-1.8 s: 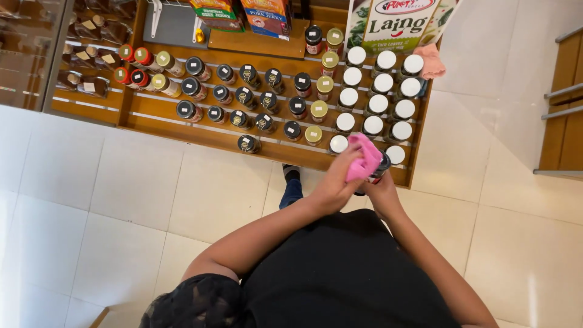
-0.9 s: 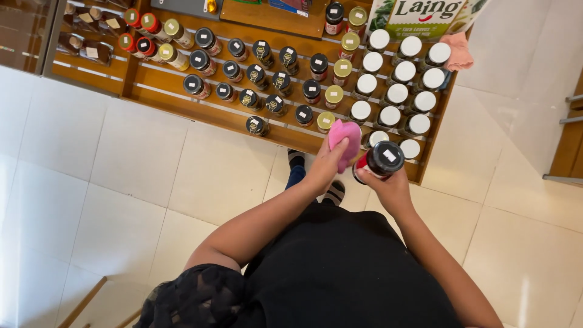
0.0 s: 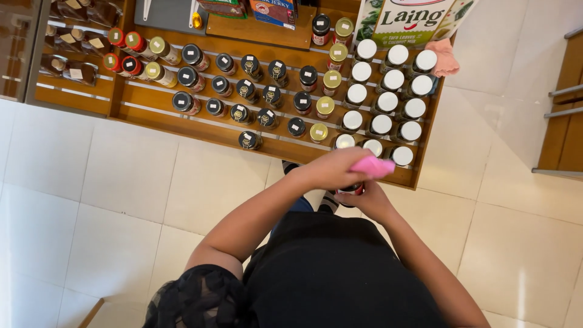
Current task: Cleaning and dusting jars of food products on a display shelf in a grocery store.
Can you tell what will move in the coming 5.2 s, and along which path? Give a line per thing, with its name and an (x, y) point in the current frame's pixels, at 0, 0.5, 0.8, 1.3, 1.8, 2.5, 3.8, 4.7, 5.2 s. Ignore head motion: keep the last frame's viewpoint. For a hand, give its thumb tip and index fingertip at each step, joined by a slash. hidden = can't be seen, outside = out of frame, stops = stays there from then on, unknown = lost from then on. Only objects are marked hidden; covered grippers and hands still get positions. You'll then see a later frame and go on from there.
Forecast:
pink cleaning cloth: (373, 167) (324, 133) (309, 136) (301, 120) (284, 74) (277, 84) (281, 88) (303, 82) (319, 99)
black-lidded jar with red label: (351, 188) (350, 144) (320, 131) (303, 91) (318, 38) (309, 47) stops
black-lidded jar with red label: (321, 28) (321, 28) (321, 28) (321, 28) (321, 28) (321, 28) (310, 28) (304, 75) (326, 108)
left hand: (369, 178)/(373, 166) (317, 126)/(319, 116) (306, 130)/(321, 130) (297, 111)/(309, 110) (278, 68)/(280, 64) (269, 77)/(274, 76) (277, 84)/(277, 81) (298, 77)/(316, 80) (317, 94)/(335, 99)
right hand: (338, 198)/(345, 174) (335, 165)/(346, 146) (312, 156)/(328, 125) (302, 121)/(320, 94) (323, 55)/(340, 43) (311, 70)/(321, 50) (313, 47)/(315, 25) (304, 91)/(319, 59) (314, 125)/(342, 101)

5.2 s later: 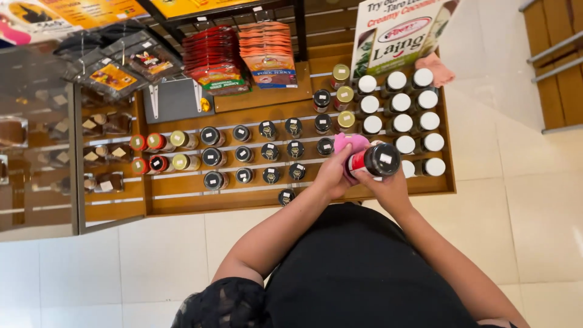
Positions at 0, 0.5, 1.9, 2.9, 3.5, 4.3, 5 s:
pink cleaning cloth: (350, 148) (387, 164) (363, 167) (335, 163) (338, 155) (310, 106) (301, 110)
black-lidded jar with red label: (374, 160) (406, 153) (394, 158) (376, 160) (360, 152) (347, 72) (318, 71)
left hand: (348, 144)/(364, 143) (389, 188)/(389, 158) (360, 153)/(379, 144) (329, 155)/(328, 142) (335, 148)/(347, 144) (317, 109)/(313, 103) (303, 110)/(296, 106)
right hand: (358, 174)/(376, 145) (407, 154)/(382, 149) (381, 176)/(384, 149) (370, 170)/(378, 143) (355, 165)/(359, 135) (345, 72)/(349, 62) (315, 80)/(321, 60)

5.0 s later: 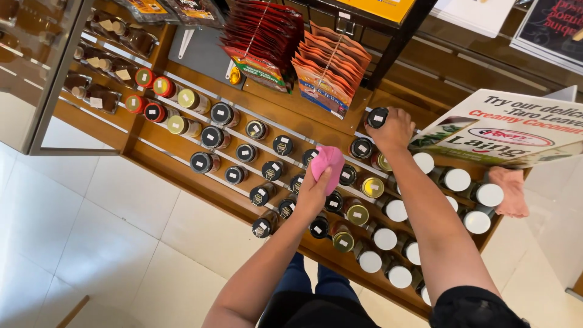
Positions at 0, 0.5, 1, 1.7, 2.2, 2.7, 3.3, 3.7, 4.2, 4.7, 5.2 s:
pink cleaning cloth: (327, 166) (320, 178) (318, 185) (304, 197) (307, 199) (315, 219) (310, 262) (336, 278) (354, 309) (328, 260) (327, 246)
black-lidded jar with red label: (346, 175) (346, 175) (346, 175) (348, 178) (351, 196) (326, 254) (333, 267) (335, 285) (351, 303) (359, 293) (342, 289)
left hand: (328, 170)/(326, 155) (320, 179)/(317, 166) (319, 186)/(318, 173) (303, 199)/(305, 186) (304, 195)/(304, 180) (316, 214)/(333, 214) (309, 285)/(316, 256) (333, 302)/(336, 271) (339, 319)/(362, 315) (325, 259)/(338, 240) (327, 246)/(349, 248)
right hand: (367, 126)/(388, 108) (366, 131)/(384, 116) (360, 156)/(371, 138) (348, 190)/(356, 166) (342, 207)/(364, 186) (306, 260)/(334, 231) (331, 257)/(336, 240) (324, 285)/(338, 251) (345, 283)/(351, 248) (340, 295)/(363, 267) (320, 324)/(340, 280)

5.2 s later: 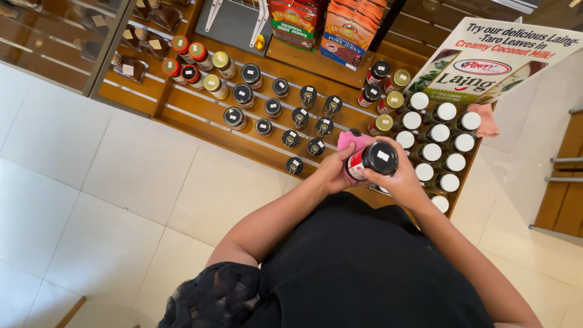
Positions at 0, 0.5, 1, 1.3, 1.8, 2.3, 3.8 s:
pink cleaning cloth: (351, 146) (365, 148) (356, 151) (344, 127) (330, 119) (327, 124) (327, 133)
black-lidded jar with red label: (373, 160) (385, 163) (398, 138) (399, 111) (370, 96) (365, 98) (363, 99)
left hand: (351, 142)/(368, 146) (369, 158)/(364, 139) (354, 142)/(365, 140) (340, 122)/(339, 118) (325, 115)/(322, 110) (322, 120)/(320, 116) (321, 128)/(320, 123)
right hand: (364, 172)/(375, 141) (384, 163)/(396, 157) (402, 149)/(411, 138) (391, 124)/(402, 112) (358, 112)/(367, 95) (359, 115)/(365, 95) (351, 136)/(352, 118)

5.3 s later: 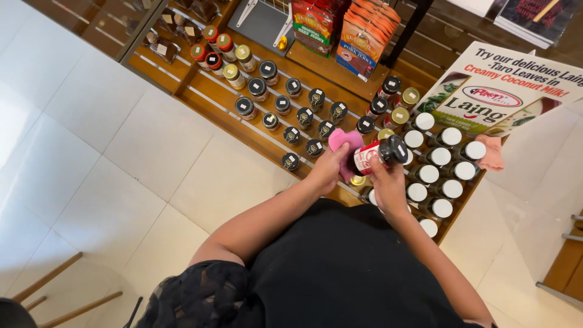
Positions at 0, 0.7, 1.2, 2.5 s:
pink cleaning cloth: (344, 148) (363, 138) (377, 184) (326, 163)
black-lidded jar with red label: (378, 156) (366, 176) (353, 199) (342, 186)
left hand: (347, 142)/(355, 140) (360, 154)/(365, 132) (362, 192)/(382, 173) (325, 161)/(341, 171)
right hand: (372, 160)/(377, 149) (374, 168)/(363, 159) (348, 191)/(361, 172) (329, 188)/(350, 169)

